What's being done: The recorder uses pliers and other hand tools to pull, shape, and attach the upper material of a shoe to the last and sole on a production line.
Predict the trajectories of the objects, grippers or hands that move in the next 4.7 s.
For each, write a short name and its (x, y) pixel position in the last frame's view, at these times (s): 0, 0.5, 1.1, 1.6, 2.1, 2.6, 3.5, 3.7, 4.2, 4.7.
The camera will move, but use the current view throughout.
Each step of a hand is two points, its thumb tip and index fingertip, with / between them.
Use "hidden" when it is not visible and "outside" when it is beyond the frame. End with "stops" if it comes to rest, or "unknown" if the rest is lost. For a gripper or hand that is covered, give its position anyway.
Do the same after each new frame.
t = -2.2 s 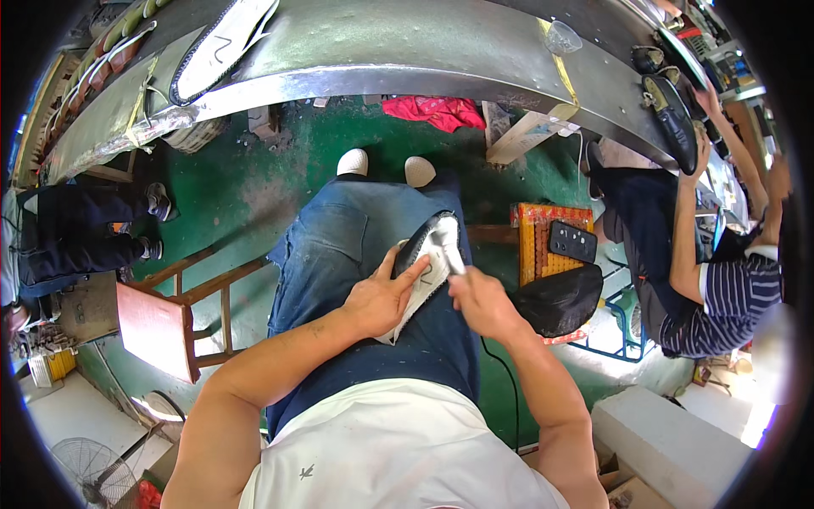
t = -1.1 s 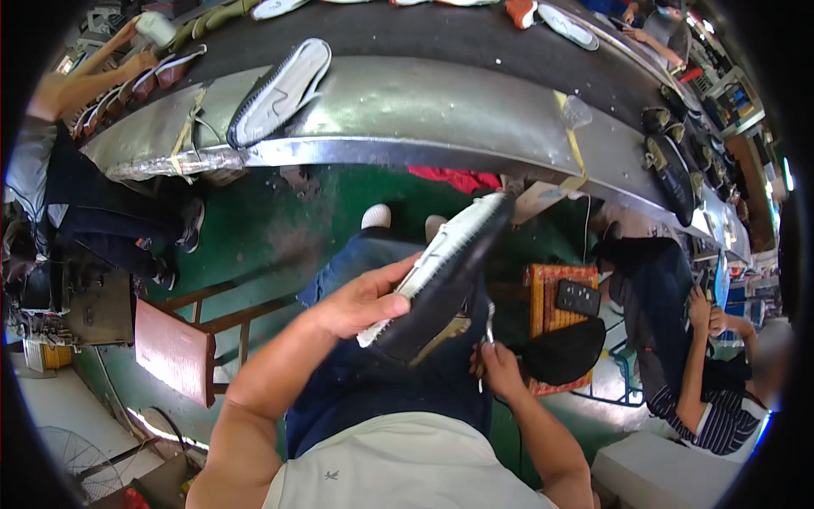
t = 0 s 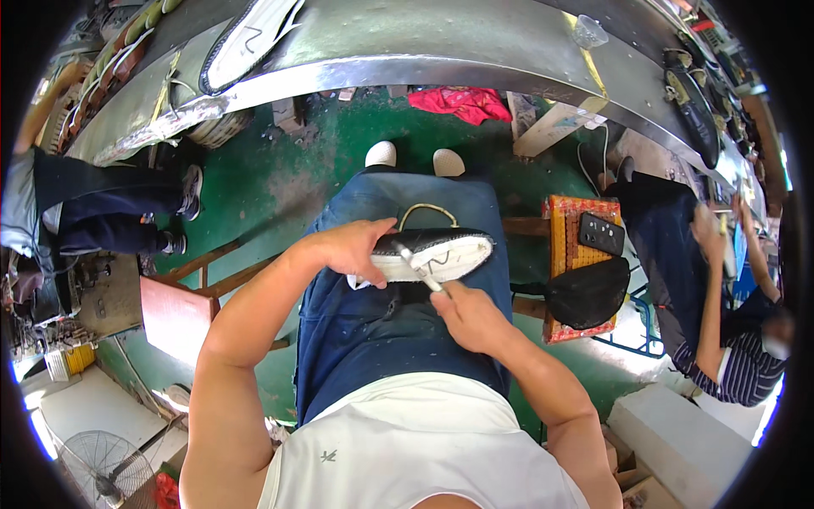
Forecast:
metal lasting pliers: (422, 272) (465, 258) (505, 250) (508, 229) (497, 238) (478, 263) (468, 232) (469, 230) (458, 249) (500, 257)
black shoe on a last: (425, 256) (425, 246) outside outside outside stops
black shoe on a last: (249, 38) (249, 38) (249, 38) (249, 38) (252, 46) (415, 251) (426, 250) (430, 251) (429, 254) (442, 297)
left hand: (378, 287)/(394, 225) (402, 275)/(417, 221) outside outside outside (416, 219)/(420, 179) (426, 229)/(435, 181) (434, 205)/(431, 182) (433, 212)/(434, 186) (437, 328)/(445, 283)
right hand: (436, 297)/(446, 288) (481, 275)/(477, 274) (508, 263)/(489, 273) (513, 241)/(493, 257) (505, 247)/(486, 262) (477, 296)/(473, 286) (464, 263)/(455, 265) (467, 257)/(460, 264) (475, 283)/(478, 263) (466, 306)/(477, 275)

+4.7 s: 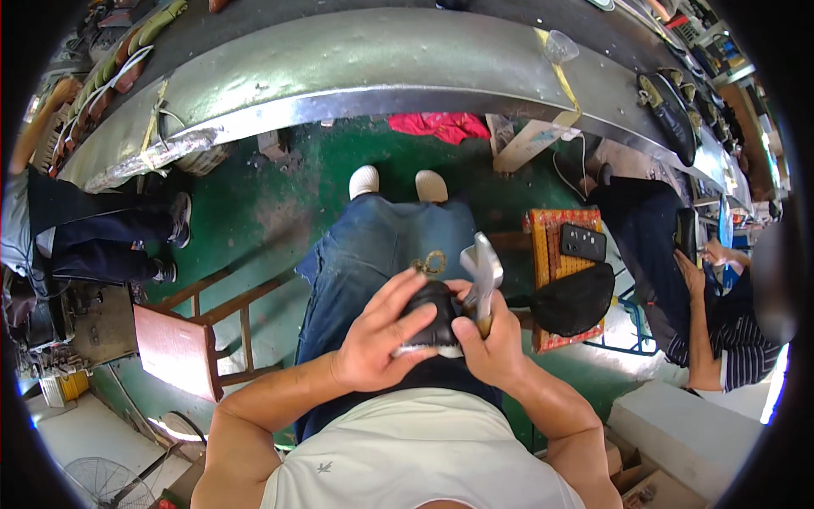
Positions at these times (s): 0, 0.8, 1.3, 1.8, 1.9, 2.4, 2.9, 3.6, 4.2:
metal lasting pliers: (483, 277) (476, 237) (490, 294) (444, 314) (443, 316) (471, 297) (472, 272) (500, 285) (470, 308)
black shoe on a last: (430, 318) (429, 267) (438, 287) (438, 283) (441, 279) (449, 281) (448, 277) (436, 276) (426, 288)
left hand: (427, 347)/(431, 305) (409, 275)/(399, 243) (406, 331)/(414, 270) (405, 280)/(407, 270) (403, 275)/(406, 267) (428, 301)/(439, 271) (432, 310)/(450, 275) (402, 323)/(399, 259) (403, 303)/(403, 291)
right hand: (454, 325)/(462, 296) (440, 282)/(452, 263) (485, 327)/(488, 318) (470, 342)/(475, 329) (463, 340)/(466, 326) (482, 323)/(488, 308) (474, 287)/(485, 280) (493, 308)/(492, 309) (482, 346)/(474, 324)

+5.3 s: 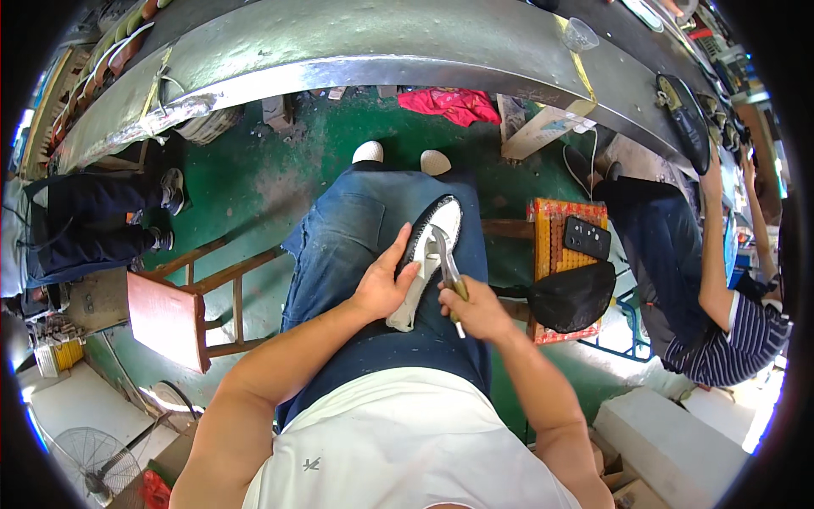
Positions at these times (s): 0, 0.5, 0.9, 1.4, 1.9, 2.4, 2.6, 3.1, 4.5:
metal lasting pliers: (448, 265) (463, 237) (445, 238) (457, 293) (439, 321) (498, 214) (630, 87) (622, 67) (625, 59)
black shoe on a last: (425, 261) (429, 266) (429, 262) (422, 262) (428, 273) (411, 251) (493, 52) outside outside
left hand: (416, 268)/(406, 226) (417, 270)/(432, 240) (417, 275)/(397, 234) (422, 266)/(414, 238) (406, 305)/(396, 261) (370, 280)/(368, 242) (395, 108)/(399, 74) outside outside
right hand: (442, 296)/(442, 293) (466, 260)/(466, 275) (454, 263)/(459, 273) (464, 316)/(471, 323) (452, 338)/(461, 341) (506, 243)/(514, 239) (623, 112)/(635, 110) (621, 82)/(634, 79) (619, 73)/(635, 73)

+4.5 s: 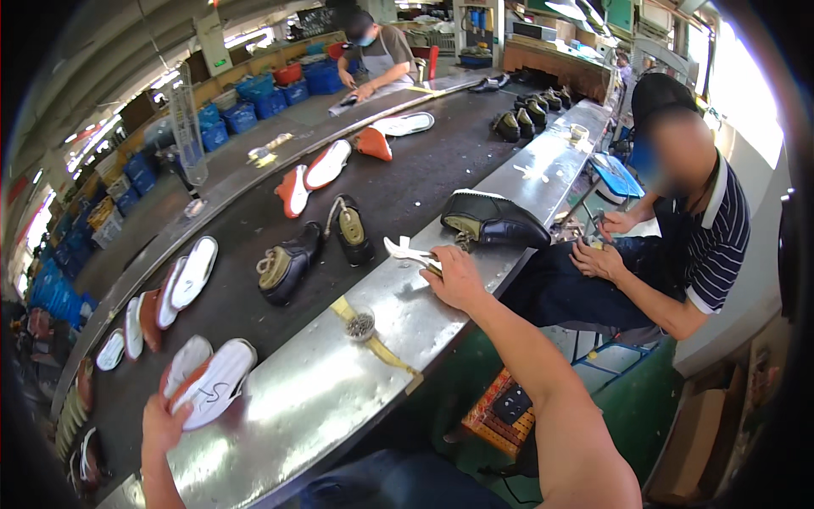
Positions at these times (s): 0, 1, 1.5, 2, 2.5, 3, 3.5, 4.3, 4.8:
metal lasting pliers: (415, 256) (457, 473) outside (466, 487) (429, 507) (418, 487) outside outside outside
orange shoe on a last: (214, 383) (205, 483) (211, 466) (297, 504) outside outside outside stops
orange shoe on a last: (184, 369) (187, 482) stops
left hand: (184, 407)/(172, 408) outside outside outside outside outside outside outside outside
right hand: (422, 277)/(432, 255) (474, 488)/(472, 473) outside (475, 508)/(473, 499) outside/(439, 506) (426, 507)/(431, 491) outside outside outside

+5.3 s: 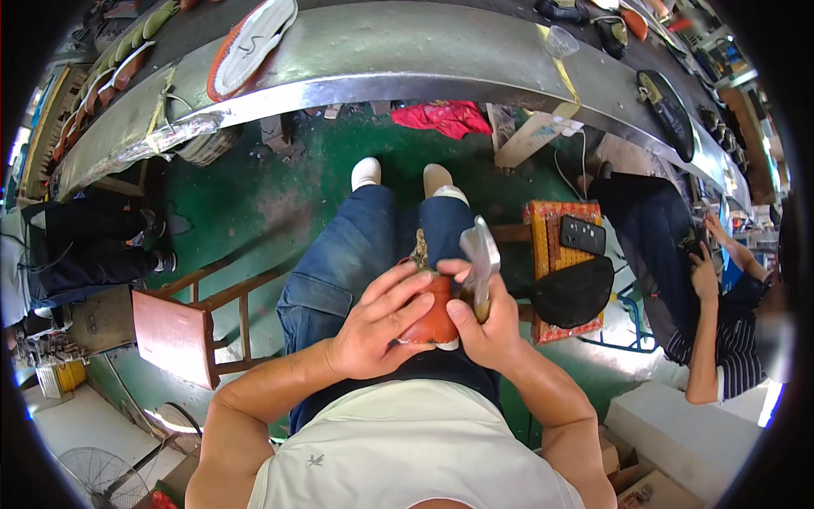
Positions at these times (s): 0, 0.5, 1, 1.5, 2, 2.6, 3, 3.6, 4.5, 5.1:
metal lasting pliers: (481, 267) (488, 352) (498, 281) (463, 296) (461, 278) (460, 285) (467, 249) (458, 275) (492, 273) (462, 291)
orange shoe on a last: (429, 309) (423, 317) (434, 268) (443, 282) (434, 273) (438, 273) (439, 275) (437, 271) (439, 243) (435, 273)
left hand: (424, 343)/(429, 295) (430, 358)/(440, 332) (399, 306)/(390, 261) (410, 285)/(413, 280) (421, 273)/(417, 243) (426, 274)/(437, 240) (428, 282)/(444, 252) (420, 310)/(410, 254) (437, 278)/(415, 226) (426, 312)/(404, 256)
right hand: (452, 305)/(462, 276) (436, 344)/(462, 320) (487, 316)/(485, 293) (478, 331)/(478, 326) (481, 298)/(477, 275) (456, 305)/(449, 308) (476, 264)/(476, 284) (461, 296)/(467, 296) (485, 299)/(481, 299) (483, 316)/(479, 283)

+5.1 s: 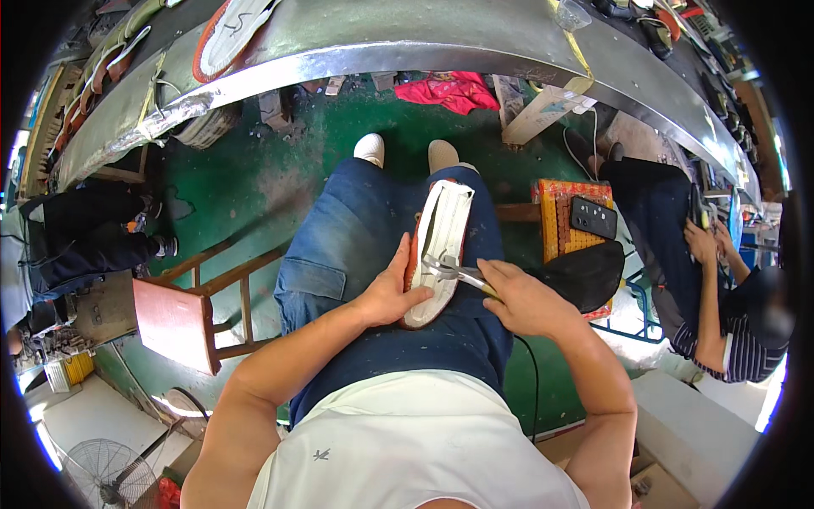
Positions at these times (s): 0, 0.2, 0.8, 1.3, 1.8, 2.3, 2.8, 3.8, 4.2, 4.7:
metal lasting pliers: (464, 274) (462, 266) (462, 249) (474, 248) (471, 221) (465, 253) (471, 304) (471, 304) hidden hidden
orange shoe on a last: (436, 253) (439, 254) (438, 242) (439, 240) (438, 239) (439, 243) (456, 235) (408, 235) (417, 240) (415, 239)
left hand: (427, 295)/(404, 235) (422, 253)/(425, 239) (414, 240)/(413, 225) (431, 257)/(441, 223) (441, 262)/(449, 224) (432, 258)/(414, 219) (435, 253)/(442, 195) (394, 194)/(406, 200) (387, 187)/(415, 197) (391, 198)/(418, 204)
right hand: (487, 299)/(483, 264) (495, 288)/(494, 267) (488, 271)/(486, 243) (485, 270)/(489, 260) (476, 237)/(488, 241) (473, 274)/(481, 280) (517, 267)/(487, 259) (406, 335)/(423, 330) (422, 312)/(434, 221) (421, 266)/(431, 230)

